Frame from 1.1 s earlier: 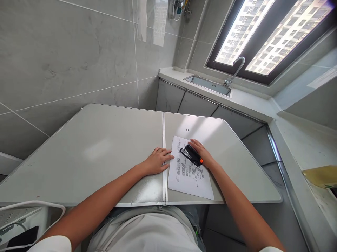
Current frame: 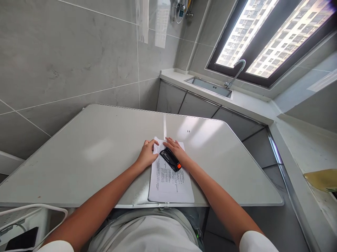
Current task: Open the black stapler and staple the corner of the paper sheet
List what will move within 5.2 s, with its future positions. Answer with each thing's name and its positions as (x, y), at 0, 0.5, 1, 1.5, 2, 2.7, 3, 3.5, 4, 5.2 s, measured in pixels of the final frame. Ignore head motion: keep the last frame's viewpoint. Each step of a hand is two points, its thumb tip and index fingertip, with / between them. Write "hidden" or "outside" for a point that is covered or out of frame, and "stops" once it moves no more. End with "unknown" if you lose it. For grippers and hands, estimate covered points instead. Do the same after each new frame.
black stapler with orange button: (171, 159) (135, 154) (127, 153) stops
printed white paper sheet: (171, 172) (132, 168) (123, 166) stops
left hand: (156, 155)/(159, 146) (121, 152)/(124, 143) (113, 144)/(111, 141) (124, 138)/(121, 132) (110, 129)/(113, 132) (114, 131)/(116, 135) (100, 124)/(106, 127) (92, 122)/(94, 130) (98, 129)/(94, 125) (122, 137)/(123, 136)
right hand: (168, 150)/(163, 144) (133, 145)/(130, 142) (180, 129)/(179, 125) (186, 130)/(184, 130) (134, 124)/(136, 124) (193, 136)/(193, 141) (198, 139)/(199, 144) (198, 139)/(198, 143) (198, 139)/(199, 144) (137, 159)/(139, 157)

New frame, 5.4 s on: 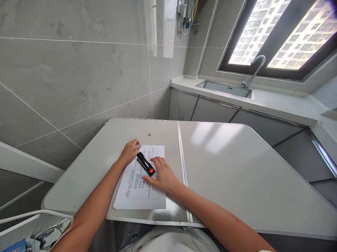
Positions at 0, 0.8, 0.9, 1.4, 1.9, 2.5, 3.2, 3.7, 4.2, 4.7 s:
black stapler with orange button: (145, 164) (177, 166) (182, 165) (185, 161) (184, 157) (184, 158) (185, 158) (185, 158) (183, 158) (184, 155)
printed white paper sheet: (142, 177) (176, 180) (180, 179) (185, 175) stops
left hand: (141, 147)/(140, 147) (162, 146)/(161, 147) (166, 145)/(165, 146) (170, 164)/(174, 157) (170, 163)/(172, 151) (171, 162)/(173, 153) (172, 162)/(173, 157) (174, 162)/(172, 159) (173, 165)/(170, 155) (164, 146)/(170, 147)
right hand: (144, 178)/(148, 161) (182, 173)/(177, 163) (186, 171)/(183, 162) (189, 165)/(185, 157) (189, 160)/(185, 152) (188, 161)/(185, 152) (202, 154)/(199, 161) (201, 155)/(208, 161) (185, 161)/(184, 153) (190, 160)/(185, 153)

